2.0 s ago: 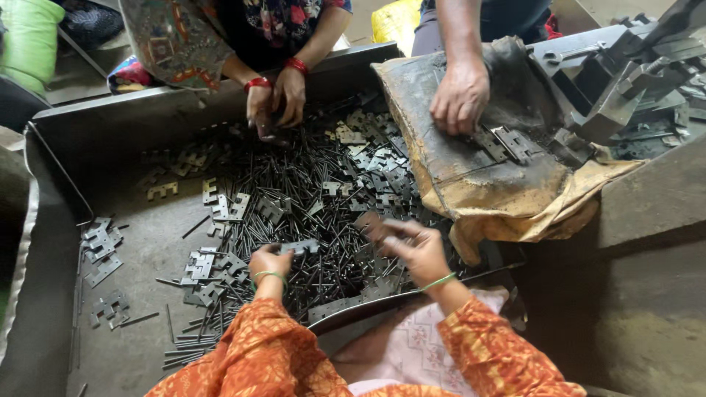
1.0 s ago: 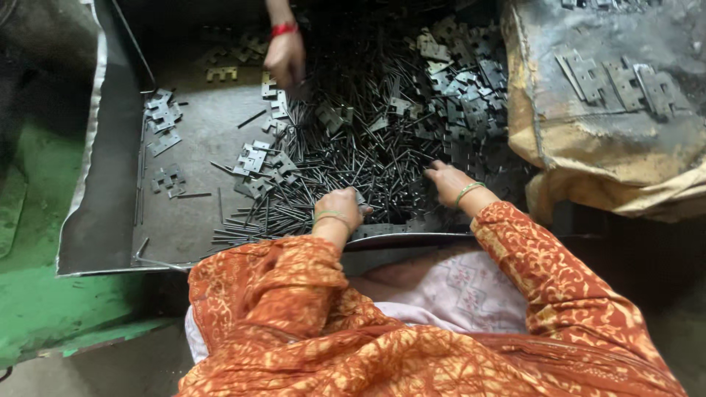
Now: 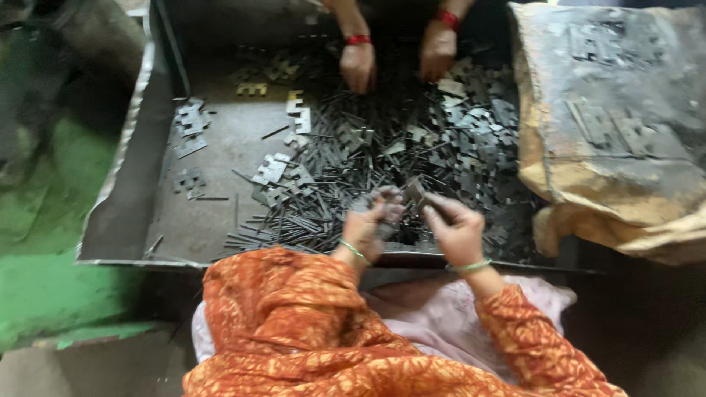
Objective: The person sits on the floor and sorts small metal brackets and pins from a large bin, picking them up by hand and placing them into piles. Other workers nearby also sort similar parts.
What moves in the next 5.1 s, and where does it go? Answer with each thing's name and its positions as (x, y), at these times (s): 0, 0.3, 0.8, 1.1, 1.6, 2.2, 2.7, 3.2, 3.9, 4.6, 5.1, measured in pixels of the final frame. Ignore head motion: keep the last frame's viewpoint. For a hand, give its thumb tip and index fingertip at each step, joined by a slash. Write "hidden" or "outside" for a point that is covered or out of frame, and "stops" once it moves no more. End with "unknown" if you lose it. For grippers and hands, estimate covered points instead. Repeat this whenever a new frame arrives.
notched metal hinge plate: (377, 207) (397, 205) (436, 203) (529, 157) (557, 142) (595, 122) stops
notched metal hinge plate: hidden hidden hidden hidden hidden hidden hidden (475, 216) (410, 216) (369, 225) (450, 180)
dark metal hinge leaf: hidden hidden hidden hidden hidden hidden (361, 236) (368, 233) (346, 209) (362, 217) hidden
left hand: (383, 196)/(389, 191) (402, 197)/(406, 198) (313, 192)/(300, 159) (308, 211)/(299, 190) (344, 193)/(348, 183) (356, 245)/(346, 236) (367, 251)/(357, 235) (364, 248)/(367, 236) (370, 209)/(369, 197) (322, 206)/(380, 196) (375, 212)/(405, 193)
right hand: (426, 209)/(426, 195) (416, 219)/(415, 201) (450, 218)/(448, 205) (532, 170)/(541, 156) (566, 149)/(572, 126) (468, 248)/(463, 230) (472, 243)/(460, 229) (468, 234)/(468, 226) (436, 224)/(426, 208) (382, 234)/(384, 212) (464, 196)/(463, 182)

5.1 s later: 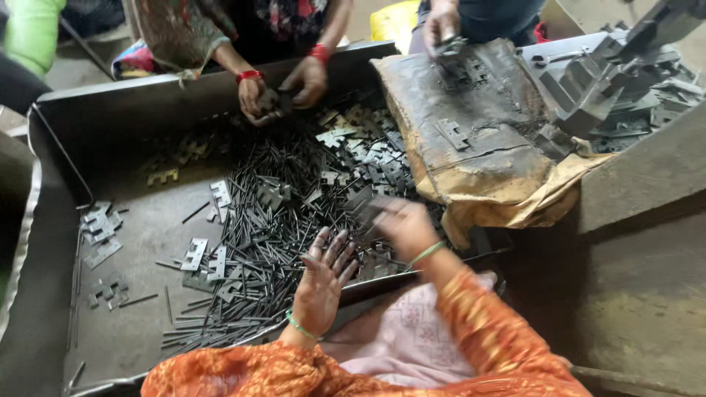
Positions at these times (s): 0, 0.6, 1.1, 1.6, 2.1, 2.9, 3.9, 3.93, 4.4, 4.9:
notched metal hinge plate: (363, 210) (485, 144) stops
left hand: (302, 257)/(327, 232) (400, 320)/(382, 306) (362, 316)/(360, 294) (365, 316)/(361, 287) (364, 315)/(359, 290) (360, 311)/(354, 298) (363, 319)/(358, 303) (363, 319)/(358, 303) (359, 323)/(355, 314) (344, 335)/(346, 330)
right hand: (380, 219)/(375, 207) (439, 198)/(424, 189) (357, 300)/(344, 277) (353, 308)/(342, 275) (353, 310)/(340, 277) (354, 284)/(350, 275) (351, 289)/(351, 285) (350, 289)/(351, 285) (355, 289)/(356, 284) (376, 282)/(374, 272)

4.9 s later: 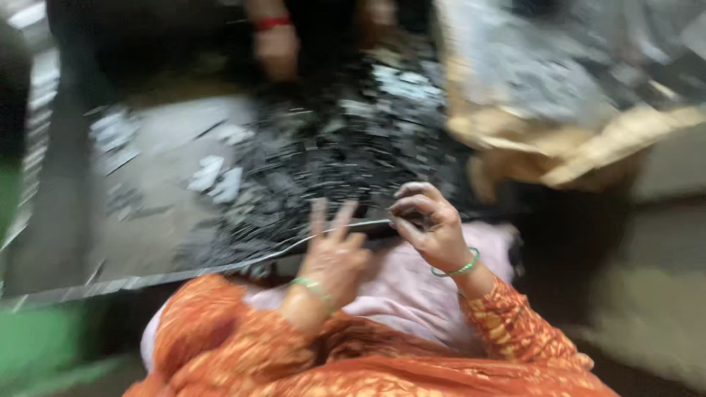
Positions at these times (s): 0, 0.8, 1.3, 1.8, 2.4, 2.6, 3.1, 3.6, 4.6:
dark grey cloth rag: hidden outside outside (371, 216) (346, 217) (346, 218) (355, 218) (367, 219) (414, 232)
left hand: (351, 269)/(353, 264) (403, 297)/(384, 284) (441, 297)/(417, 281) (374, 326)/(346, 313) (366, 309)/(354, 288) (359, 307)/(353, 286) (364, 300)/(360, 286) (363, 302)/(356, 296) (355, 300)/(355, 275)
right hand: (391, 221)/(391, 210) outside outside/(605, 386) (395, 225)/(390, 207) (353, 237)/(338, 226) (351, 231)/(341, 224) (370, 211)/(359, 194) (368, 250)/(349, 234) (448, 256)/(427, 235)

